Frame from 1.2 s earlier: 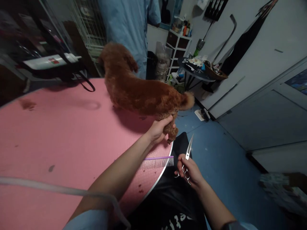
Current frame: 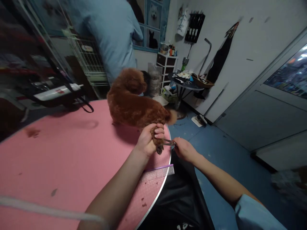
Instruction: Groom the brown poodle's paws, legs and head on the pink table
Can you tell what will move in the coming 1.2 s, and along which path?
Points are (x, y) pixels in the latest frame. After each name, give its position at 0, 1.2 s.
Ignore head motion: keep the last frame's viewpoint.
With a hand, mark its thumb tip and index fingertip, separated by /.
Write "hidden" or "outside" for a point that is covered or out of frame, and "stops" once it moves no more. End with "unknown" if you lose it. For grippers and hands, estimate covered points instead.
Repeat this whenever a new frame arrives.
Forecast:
right hand: (177, 146)/(172, 145) (178, 136)/(174, 137)

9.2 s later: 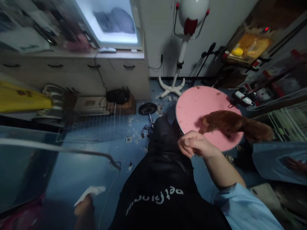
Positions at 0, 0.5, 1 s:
right hand: (182, 139)/(191, 150) (157, 122)/(157, 127) (138, 140)/(139, 135)

